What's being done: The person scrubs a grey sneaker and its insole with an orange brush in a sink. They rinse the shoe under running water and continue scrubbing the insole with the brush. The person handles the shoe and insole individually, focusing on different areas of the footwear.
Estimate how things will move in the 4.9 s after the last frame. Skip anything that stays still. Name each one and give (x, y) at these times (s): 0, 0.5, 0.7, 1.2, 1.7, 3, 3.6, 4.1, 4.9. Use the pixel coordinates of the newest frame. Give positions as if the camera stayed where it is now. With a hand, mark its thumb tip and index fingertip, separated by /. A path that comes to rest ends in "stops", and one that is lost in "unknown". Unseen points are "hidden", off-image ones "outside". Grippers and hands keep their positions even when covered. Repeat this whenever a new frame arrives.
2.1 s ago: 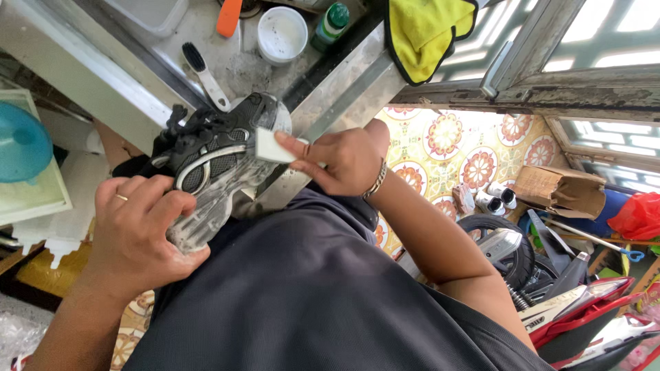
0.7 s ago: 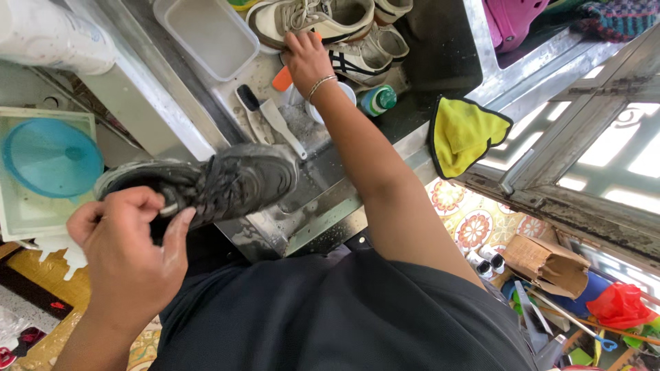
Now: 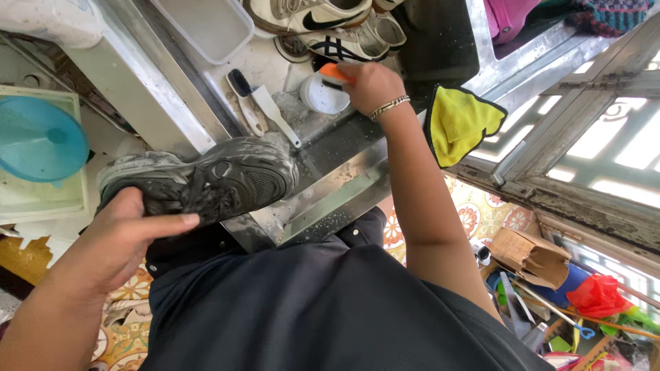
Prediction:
dark grey sneaker: (201, 185) (213, 160) (214, 168) (233, 175) (261, 169) (267, 173) (271, 171) (265, 163) (271, 159)
orange scrub brush: (336, 74) (352, 100) (360, 113) (390, 160) (372, 203) (345, 212) (324, 249) (320, 210) (311, 232)
left hand: (188, 212)/(193, 190) (149, 139)/(190, 136) (129, 140)/(186, 135) (263, 206)/(271, 198) (306, 222)/(287, 223) (316, 237)/(281, 217) (317, 243)/(296, 224) (312, 235)/(278, 212) (308, 235)/(298, 202)
right hand: (342, 86)/(338, 70) (330, 89)/(332, 80) (338, 94)/(339, 89) (376, 184)/(402, 146) (358, 198)/(384, 174) (333, 210)/(343, 186) (314, 251)/(321, 224) (312, 213)/(323, 195) (313, 235)/(313, 209)

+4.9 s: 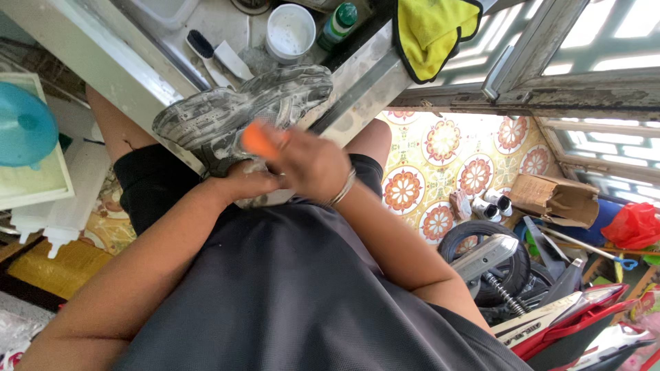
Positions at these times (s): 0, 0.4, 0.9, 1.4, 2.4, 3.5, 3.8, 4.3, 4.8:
dark grey sneaker: (242, 115) (233, 114) (233, 131) (260, 136) (241, 129) (245, 111) (251, 109) (255, 114) (254, 115)
orange scrub brush: (264, 142) (306, 107) (300, 115) (324, 104) (309, 20) (261, 134) (262, 143) (305, 103) (282, 125)
left hand: (292, 184)/(281, 159) (276, 180)/(280, 177) (258, 164)/(275, 141) (226, 141)/(260, 122) (195, 116)/(227, 105) (236, 144)/(237, 136) (230, 144)/(259, 124) (230, 153)/(246, 134) (232, 143)/(270, 106)
right hand: (280, 162)/(267, 126) (303, 126)/(306, 92) (301, 124)/(317, 88) (313, 123)/(320, 89) (312, 41)/outside (271, 145)/(267, 98) (284, 149)/(275, 108) (301, 119)/(305, 77) (299, 128)/(300, 86)

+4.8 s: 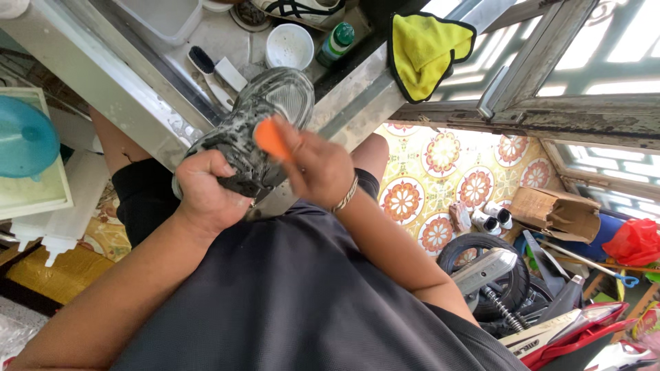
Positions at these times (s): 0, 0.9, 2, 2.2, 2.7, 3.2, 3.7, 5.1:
dark grey sneaker: (247, 132) (250, 130) (256, 127) (251, 131) (238, 126) (227, 112) (233, 117) (250, 121)
orange scrub brush: (275, 141) (279, 129) (286, 147) (299, 122) (284, 115) (235, 156) (271, 108) (290, 100)
left hand: (225, 160)/(264, 123) (216, 161)/(256, 122) (194, 161)/(237, 127) (187, 144)/(223, 119) (128, 103)/(203, 75) (107, 74)/(195, 57) (122, 73)/(206, 53) (146, 69)/(230, 52)
right hand: (293, 143)/(292, 104) (288, 142)/(291, 102) (292, 158)/(291, 122) (303, 135)/(309, 96) (286, 137)/(281, 98) (256, 160)/(248, 140) (264, 130)/(258, 93) (287, 121)/(289, 79)

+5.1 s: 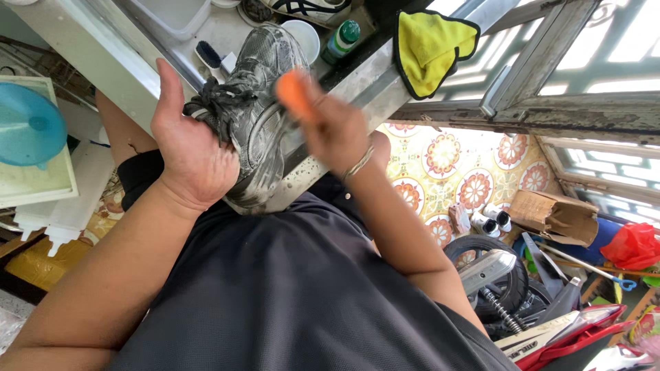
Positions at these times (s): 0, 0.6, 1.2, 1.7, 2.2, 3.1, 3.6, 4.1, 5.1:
dark grey sneaker: (258, 115) (253, 114) (267, 113) (275, 110) (203, 91) (198, 72) (254, 100) (259, 114) (262, 113)
orange scrub brush: (296, 97) (302, 100) (265, 136) (256, 145) (294, 35) (301, 31) (252, 132) (292, 102) (273, 132)
left hand: (159, 59)/(240, 47) (146, 51)/(250, 56) (153, 54)/(250, 60) (154, 63)/(243, 61) (107, 66)/(184, 55) (76, 49)/(189, 40) (217, 78)/(270, 95) (242, 86)/(280, 89) (221, 83)/(273, 99)
right hand: (293, 118)/(296, 76) (296, 127)/(293, 89) (273, 152)/(263, 113) (274, 153)/(259, 110) (305, 50)/(302, 22) (302, 50)/(307, 7) (271, 143)/(269, 94) (294, 120)/(298, 78) (287, 149)/(282, 108)

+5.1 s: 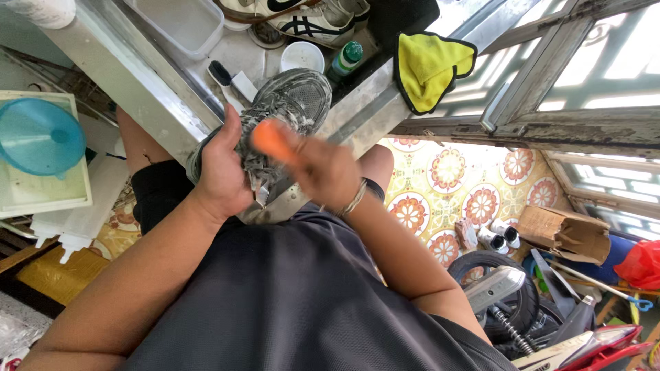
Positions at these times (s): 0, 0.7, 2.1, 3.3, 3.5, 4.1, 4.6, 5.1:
dark grey sneaker: (266, 126) (264, 116) (264, 183) (259, 182) (281, 162) stops
orange scrub brush: (275, 143) (329, 101) (329, 125) (291, 156) (326, 120) (323, 115) (332, 118) (320, 132)
left hand: (228, 98)/(276, 112) (179, 98)/(267, 100) (297, 175)/(298, 128) (293, 181)/(291, 134) (298, 173)/(296, 118) (305, 167)/(308, 114) (308, 174)/(307, 114) (306, 173)/(300, 121)
right hand: (288, 159)/(284, 121) (329, 113)/(339, 76) (345, 114)/(348, 125) (314, 145)/(313, 143) (335, 114)/(337, 118) (340, 107)/(338, 112) (349, 98)/(349, 109) (342, 117)/(340, 116)

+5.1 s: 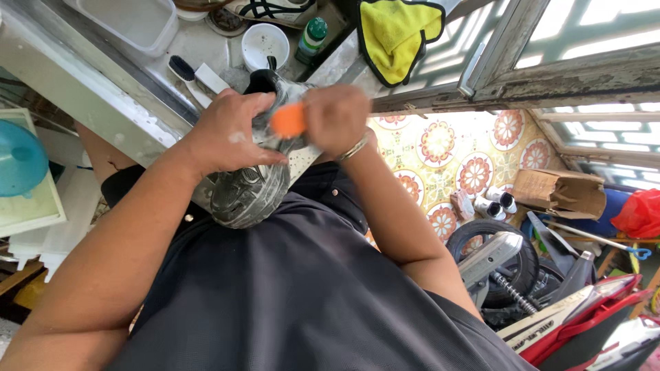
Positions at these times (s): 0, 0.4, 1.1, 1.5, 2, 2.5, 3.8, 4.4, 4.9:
dark grey sneaker: (260, 155) (260, 156) (272, 152) (266, 159) (268, 145) (209, 79) (266, 136) stops
orange scrub brush: (292, 120) (290, 113) (314, 75) (288, 113) (316, 76) (270, 50) (302, 130) (291, 135) (308, 143)
left hand: (283, 164)/(271, 111) (287, 166)/(282, 105) (288, 168)/(278, 114) (288, 169)/(275, 103) (278, 157)/(253, 120) (229, 125)/(204, 85) (301, 167)/(277, 140) (288, 171)/(268, 139) (287, 182)/(268, 129)
right hand: (312, 101)/(311, 101) (304, 98)/(307, 91) (327, 54)/(331, 75) (305, 97)/(311, 103) (330, 61)/(338, 75) (284, 61)/(278, 54) (321, 99)/(333, 121) (308, 104)/(312, 118) (327, 115)/(328, 129)

